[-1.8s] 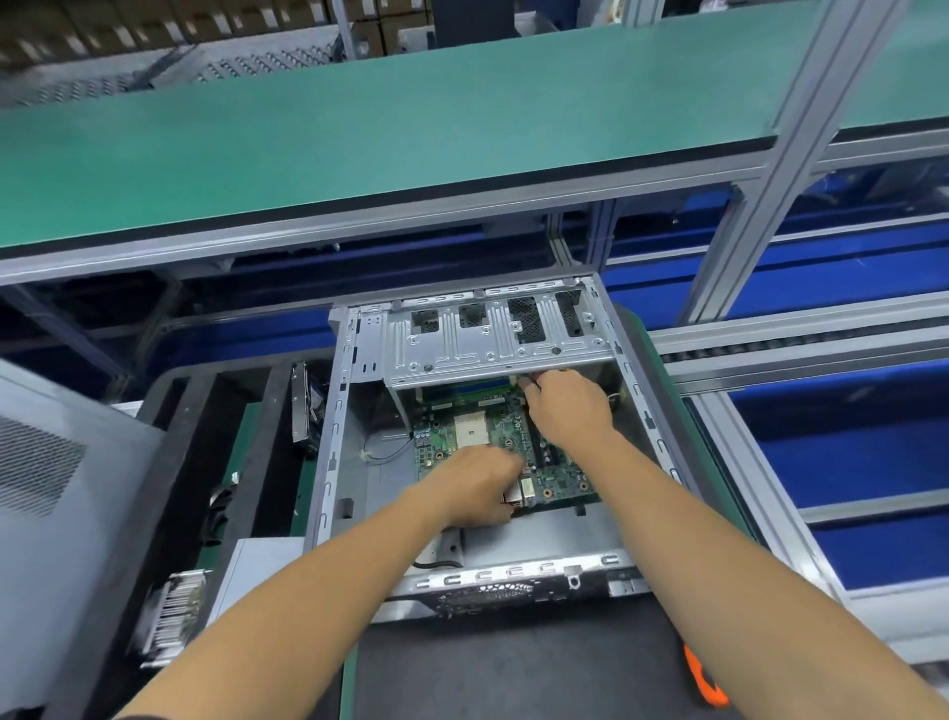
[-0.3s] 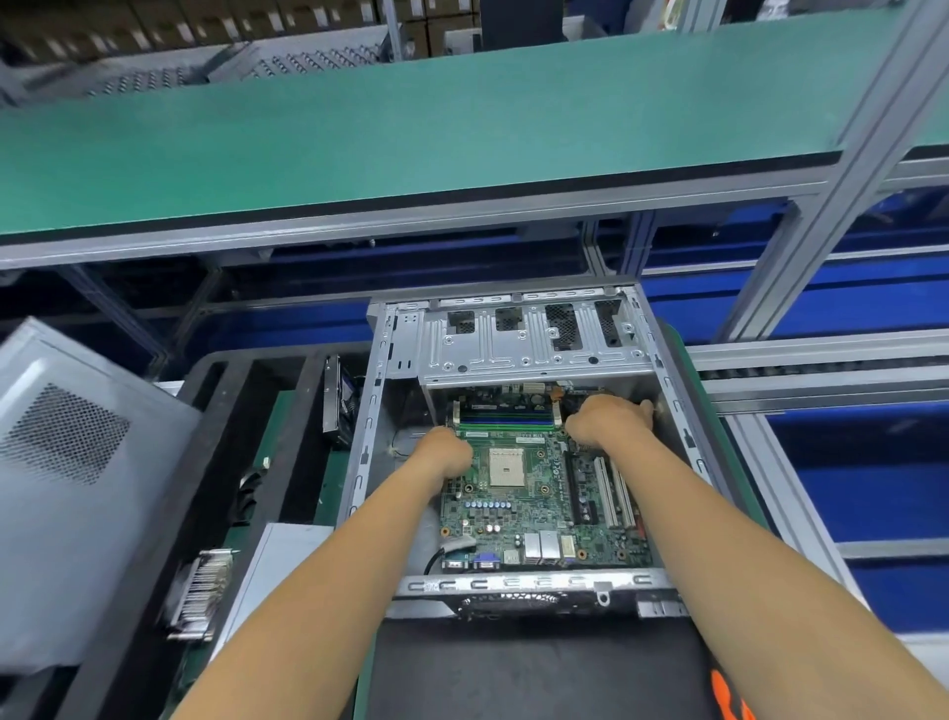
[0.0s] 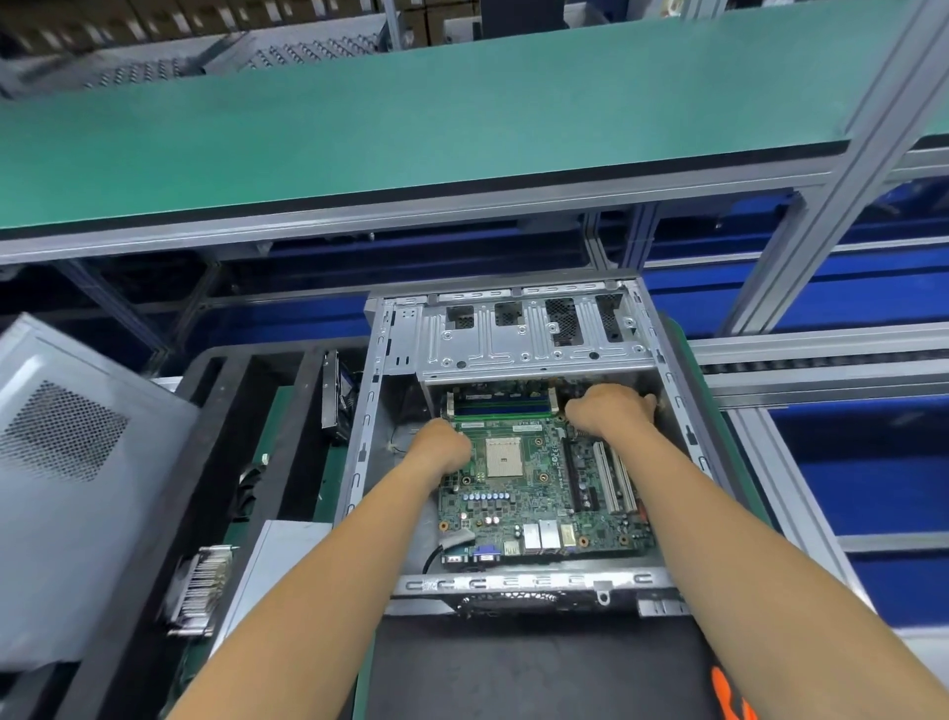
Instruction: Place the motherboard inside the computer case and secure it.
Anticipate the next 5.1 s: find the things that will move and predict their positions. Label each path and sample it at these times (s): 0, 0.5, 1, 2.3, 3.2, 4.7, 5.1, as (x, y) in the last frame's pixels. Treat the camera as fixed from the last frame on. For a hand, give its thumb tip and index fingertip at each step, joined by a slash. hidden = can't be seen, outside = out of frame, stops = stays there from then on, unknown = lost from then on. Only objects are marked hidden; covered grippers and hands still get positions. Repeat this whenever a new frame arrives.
green motherboard: (537, 472) (542, 479) (541, 478) (544, 487) (548, 492) stops
left hand: (454, 447)/(442, 439) (454, 446)/(453, 448) (459, 451)/(443, 448) (467, 477)/(455, 479) (470, 475)/(448, 447) (455, 438)/(463, 425) (427, 451)/(430, 439)
right hand: (577, 397)/(588, 411) (579, 388)/(606, 399) (573, 392)/(599, 406) (565, 405)/(598, 386) (597, 428)/(604, 391) (559, 426)/(548, 427) (561, 421)/(548, 422)

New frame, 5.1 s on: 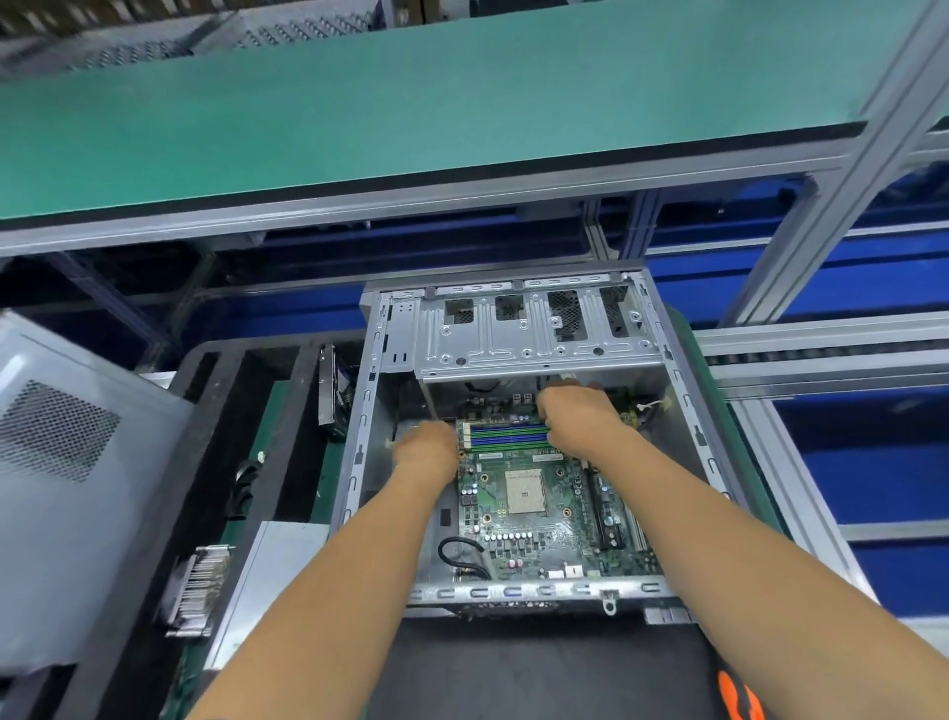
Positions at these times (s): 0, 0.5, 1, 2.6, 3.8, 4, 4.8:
left hand: (426, 449)/(430, 436) (459, 419)/(454, 439) (452, 409)/(456, 415) (530, 388)/(518, 388) unknown
right hand: (563, 417)/(550, 418) (566, 416)/(549, 413) (564, 417)/(547, 415) (540, 407)/(544, 409) (534, 400)/(541, 400) (533, 399)/(539, 401) (535, 419)/(543, 413)

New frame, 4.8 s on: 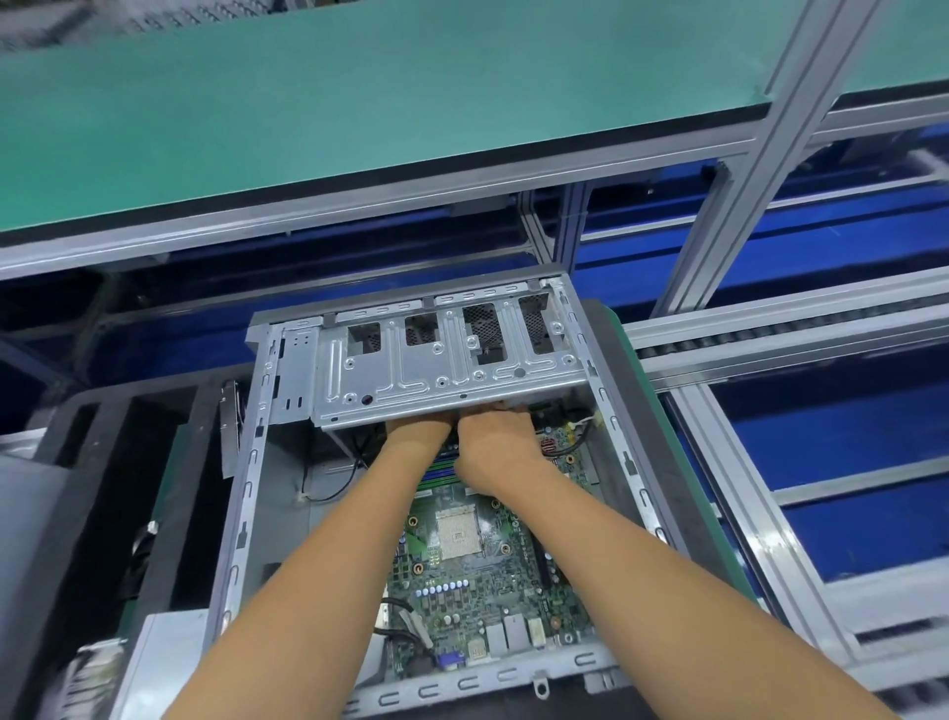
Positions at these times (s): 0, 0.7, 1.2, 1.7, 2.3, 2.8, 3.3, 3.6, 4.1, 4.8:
black cable with orange connector: hidden hidden hidden hidden hidden hidden (516, 489) (508, 494) (502, 522) (502, 522)
right hand: (463, 451)/(470, 443) (505, 407)/(531, 404) (517, 405)/(534, 404) (492, 405)/(506, 401) (478, 391)/(482, 401) (485, 401)/(485, 385) (493, 435)/(496, 423) (460, 447)/(463, 410) (459, 445)/(460, 411) (461, 449)/(469, 433)

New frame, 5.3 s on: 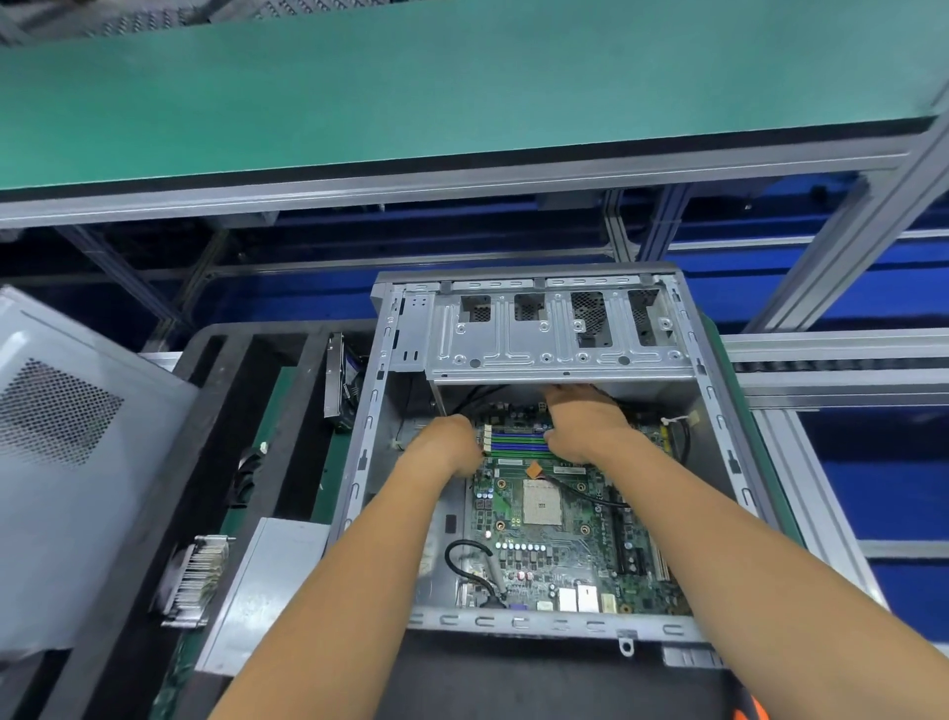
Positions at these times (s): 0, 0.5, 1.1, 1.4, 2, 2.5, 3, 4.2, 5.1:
green motherboard: (571, 508) (569, 514) (566, 517) (565, 518) (571, 545) (582, 581) (572, 570) (571, 524) (570, 522)
left hand: (451, 450)/(456, 456) (459, 448)/(464, 450) (472, 463)/(462, 462) (510, 492)/(495, 491) (506, 582)/(502, 583) (482, 543)/(481, 551) (465, 558)/(467, 571) (496, 507)/(494, 495) (482, 514)/(486, 499)
right hand: (548, 426)/(541, 384) (550, 434)/(547, 415) (538, 436)/(540, 402) (525, 437)/(524, 426) (592, 581)/(582, 572) (637, 544)/(659, 569) (598, 550)/(609, 558) (622, 534)/(614, 448) (621, 545)/(622, 470)

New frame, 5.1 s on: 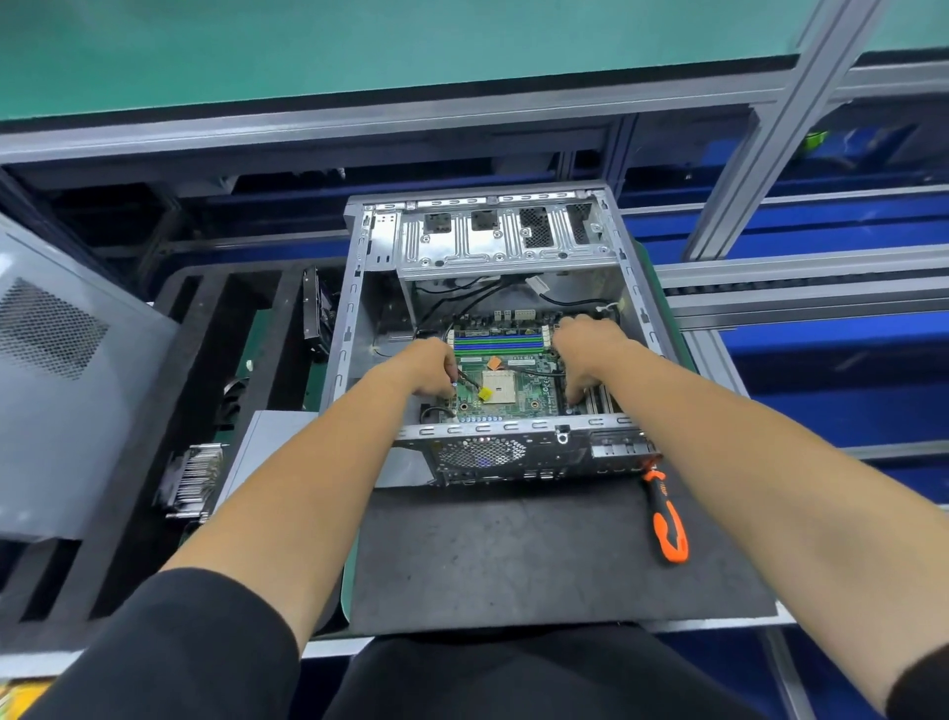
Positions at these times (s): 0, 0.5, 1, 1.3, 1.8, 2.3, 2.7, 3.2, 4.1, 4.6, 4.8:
left hand: (450, 391)/(453, 381) (452, 387)/(433, 380) (452, 374)/(443, 381) (448, 378)/(442, 388) (432, 379)/(435, 387) (436, 382)/(434, 389) (425, 377)/(433, 385) (459, 396)/(437, 407) (447, 402)/(434, 412) (450, 407)/(436, 409) (452, 409)/(435, 407)

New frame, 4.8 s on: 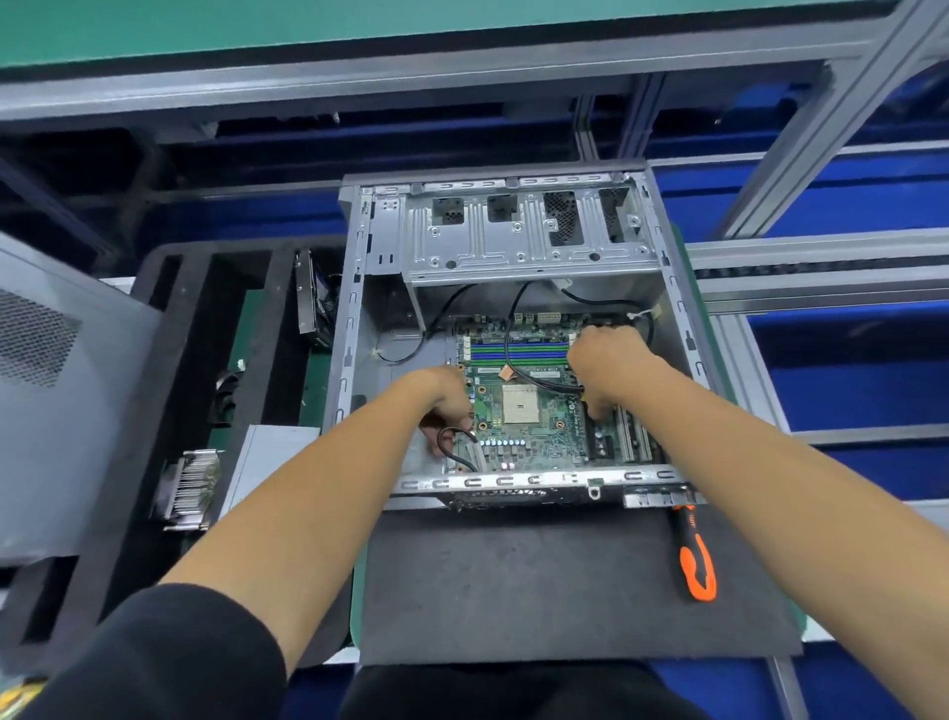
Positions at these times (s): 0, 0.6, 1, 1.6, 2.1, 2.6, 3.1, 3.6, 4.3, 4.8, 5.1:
left hand: (464, 424)/(445, 420) (456, 423)/(445, 427) (549, 426)/(527, 417) (539, 452)/(532, 450) (548, 444)/(539, 449) (558, 451)/(539, 453) (569, 449)/(543, 449) (556, 454)/(540, 454) (498, 371)/(486, 367) (492, 364)/(480, 325) (483, 357)/(481, 325)
right hand: (602, 413)/(593, 370) (561, 411)/(596, 359) (542, 330)/(578, 331) (563, 373)/(582, 380) (563, 367)/(580, 371) (563, 369)/(582, 371) (563, 365)/(581, 368) (564, 367)/(582, 371) (577, 368)/(586, 324) (577, 356)/(571, 324) (586, 353)/(573, 320)

